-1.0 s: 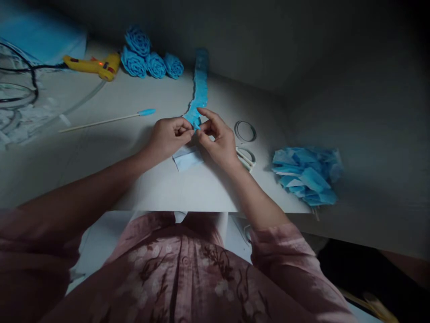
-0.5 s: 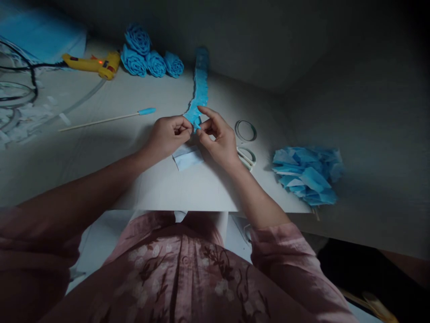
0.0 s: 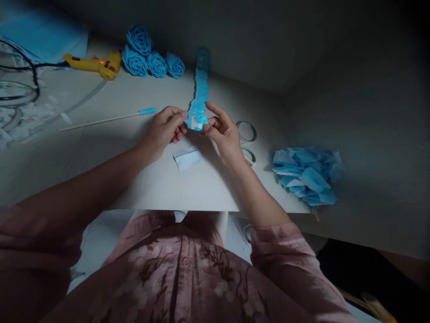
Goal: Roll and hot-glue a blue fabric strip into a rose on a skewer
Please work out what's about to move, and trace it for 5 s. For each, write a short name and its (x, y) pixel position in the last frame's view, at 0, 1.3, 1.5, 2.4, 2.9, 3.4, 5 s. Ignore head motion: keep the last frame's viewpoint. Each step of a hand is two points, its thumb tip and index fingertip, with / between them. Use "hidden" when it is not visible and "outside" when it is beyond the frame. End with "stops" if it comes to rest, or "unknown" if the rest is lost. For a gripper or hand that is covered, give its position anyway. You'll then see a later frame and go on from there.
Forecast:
left hand: (191, 112)/(186, 119) (192, 118)/(183, 124) (195, 128)/(191, 131) (188, 133)/(189, 136) (191, 132)/(191, 134) (192, 129)/(191, 134) unknown
right hand: (199, 124)/(199, 104) (195, 125)/(197, 108) (195, 127)/(195, 110) (193, 134)/(190, 114) (191, 133)/(191, 112) (193, 129)/(195, 110) (201, 125)/(197, 110)

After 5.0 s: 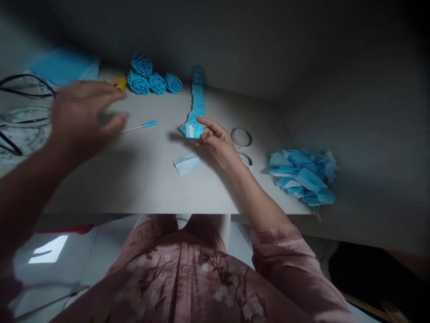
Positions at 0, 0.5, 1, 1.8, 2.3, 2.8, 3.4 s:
small blue fabric petal: (193, 131) (191, 132) (193, 141) (189, 134) stops
right hand: (197, 134)/(193, 121) (202, 125)/(193, 122) (192, 137)/(190, 126) (188, 137)/(192, 143) (188, 134)/(195, 141) (186, 138)/(194, 144) (183, 139)/(195, 145)

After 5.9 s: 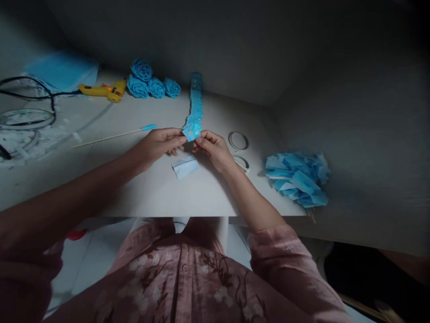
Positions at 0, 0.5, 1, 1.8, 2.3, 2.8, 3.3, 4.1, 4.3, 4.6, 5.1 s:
small blue fabric petal: (192, 133) (199, 127) (193, 129) (191, 147) (185, 130) (193, 141) (200, 130) (196, 139) stops
right hand: (193, 138)/(196, 142) (201, 131)/(202, 138) (195, 135)/(197, 140) (195, 138)/(195, 138) (200, 135)/(201, 134) (194, 135)/(200, 141) (203, 126)/(206, 133) (195, 139)/(193, 129) (194, 139)/(192, 130) (196, 136)/(193, 130) (197, 134)/(193, 130)

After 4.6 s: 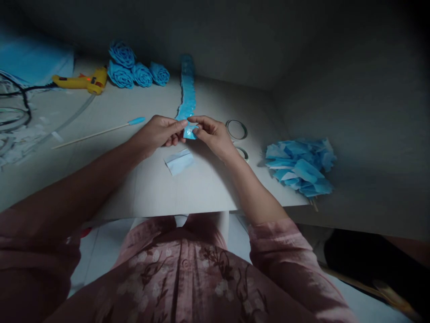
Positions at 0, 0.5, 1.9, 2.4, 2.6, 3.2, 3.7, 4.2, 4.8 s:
small blue fabric petal: (190, 131) (190, 131) (199, 121) (202, 118) (203, 117) (204, 121) (193, 134) (195, 128) (197, 127)
left hand: (188, 123)/(184, 138) (189, 127)/(184, 136) (184, 115)/(184, 126) (171, 120)/(167, 124) (173, 125)/(170, 124) (191, 114)/(184, 114) (190, 118)/(185, 100) unknown
right hand: (188, 128)/(185, 121) (189, 126)/(185, 121) (194, 115)/(196, 108) (199, 114)/(200, 105) (200, 113)/(201, 105) (201, 118)/(202, 107) (190, 133)/(193, 109) (194, 129)/(200, 103) (197, 129)/(202, 104)

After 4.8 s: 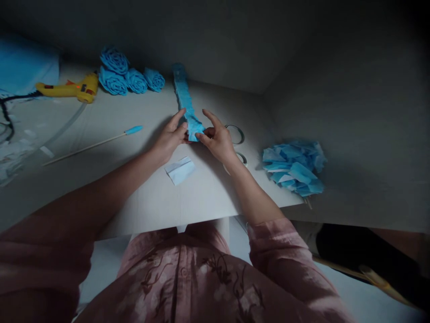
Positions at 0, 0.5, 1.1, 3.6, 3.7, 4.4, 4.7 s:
small blue fabric petal: (195, 133) (193, 132) (194, 134) (182, 142) stops
left hand: (191, 120)/(185, 107) (190, 129)/(184, 106) (190, 131)/(187, 109) (168, 122)/(177, 122) (168, 122)/(177, 122) (165, 115)/(171, 116) (182, 123)/(188, 123)
right hand: (195, 135)/(199, 110) (197, 125)/(199, 113) (192, 130)/(195, 115) (202, 130)/(214, 140) (202, 131)/(214, 140) (187, 151)/(196, 158) (188, 169)/(189, 170)

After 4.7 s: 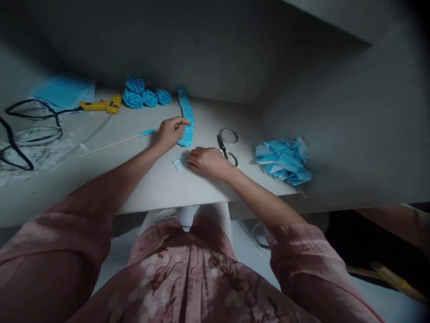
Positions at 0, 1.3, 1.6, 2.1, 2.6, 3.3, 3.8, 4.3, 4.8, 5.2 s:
folded pale blue fabric square: (183, 162) (186, 140) (185, 143) (192, 162) (185, 164) stops
thin white tape roll: (228, 135) (228, 135) (228, 135) (228, 135) (228, 135) (192, 138) (182, 127) (181, 128) (182, 129) (191, 135)
white-handled scissors: (226, 153) (226, 153) (226, 153) (226, 153) (226, 153) (226, 153) (224, 154) (211, 155) (200, 157) (197, 153)
left hand: (185, 126)/(190, 127) (181, 142)/(181, 124) (177, 140)/(177, 121) (185, 164)/(196, 163) (183, 151)/(192, 148) (186, 146)/(189, 145) (178, 129)/(178, 140) (171, 117)/(174, 138) (170, 117)/(176, 137) (183, 138)/(182, 149)
right hand: (191, 163)/(192, 165) (185, 140)/(186, 131) (184, 132)/(184, 134) (230, 130)/(225, 127) (235, 142)/(232, 141) (207, 132)/(200, 130) (225, 154)/(226, 145) (214, 155)/(197, 147) (209, 144)/(180, 160) (201, 134)/(179, 151)

